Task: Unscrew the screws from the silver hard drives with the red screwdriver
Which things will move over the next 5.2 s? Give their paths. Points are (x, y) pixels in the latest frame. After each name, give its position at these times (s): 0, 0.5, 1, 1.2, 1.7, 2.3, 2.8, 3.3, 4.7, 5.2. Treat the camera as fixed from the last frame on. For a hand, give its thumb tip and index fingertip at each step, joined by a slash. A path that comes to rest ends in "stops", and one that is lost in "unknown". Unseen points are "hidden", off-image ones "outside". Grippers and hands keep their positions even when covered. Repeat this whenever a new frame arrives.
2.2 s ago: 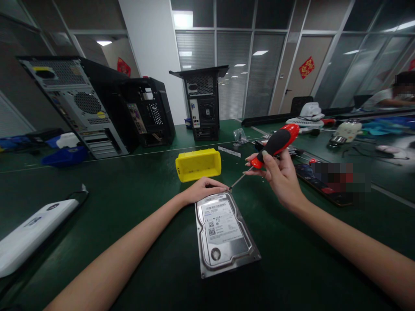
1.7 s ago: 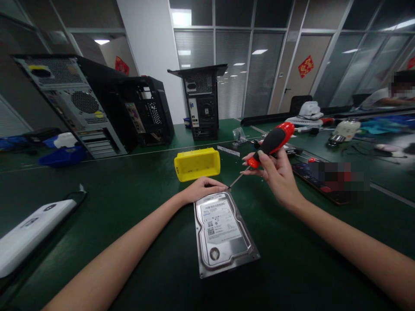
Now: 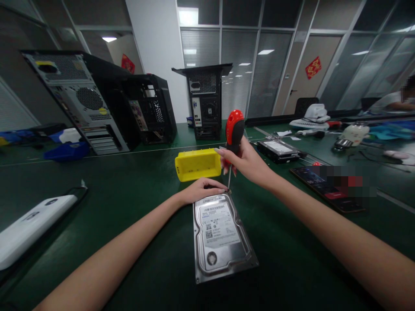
right hand: (217, 150)/(223, 144) (224, 141)/(221, 145) (220, 145)/(224, 141) (230, 137)/(227, 133) (221, 146)/(227, 143) (228, 141)/(230, 139) (237, 136)/(231, 140) (235, 136)/(232, 142) (225, 144)/(231, 139) (238, 136)/(237, 141)

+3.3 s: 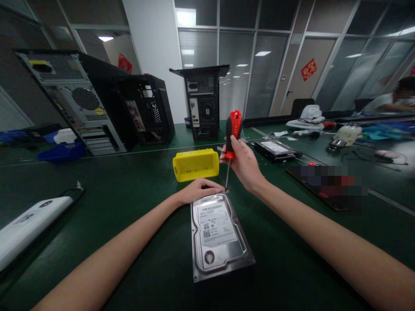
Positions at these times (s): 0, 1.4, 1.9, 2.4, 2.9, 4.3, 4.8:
red and black screwdriver: (232, 141) (228, 141) (237, 142) (237, 142) (226, 141) stops
right hand: (232, 137)/(229, 143) (222, 145)/(227, 139) (235, 137)/(233, 142) (225, 144)/(234, 143) (223, 146)/(217, 145) (214, 151)/(214, 146) (214, 154)/(223, 145)

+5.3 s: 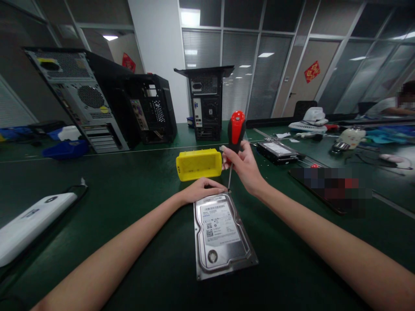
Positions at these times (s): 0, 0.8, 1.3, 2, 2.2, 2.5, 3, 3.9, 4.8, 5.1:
right hand: (224, 149)/(232, 146) (228, 146)/(223, 146) (226, 148)/(229, 137) (224, 147)/(234, 144) (226, 147)/(232, 147) (227, 145)/(232, 146) (230, 143)/(226, 147) (225, 148)/(230, 148) (227, 150)/(224, 148) (224, 150)/(228, 150)

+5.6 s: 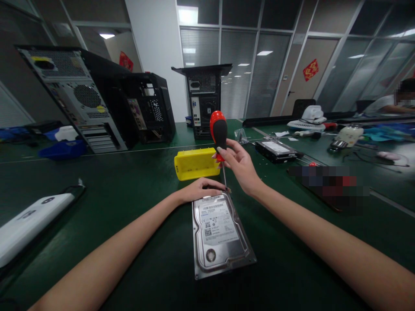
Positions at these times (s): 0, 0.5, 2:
red and black screwdriver: (220, 142) (234, 140) (229, 140)
right hand: (219, 150)/(220, 142) (223, 148)/(232, 144) (223, 147)/(225, 143)

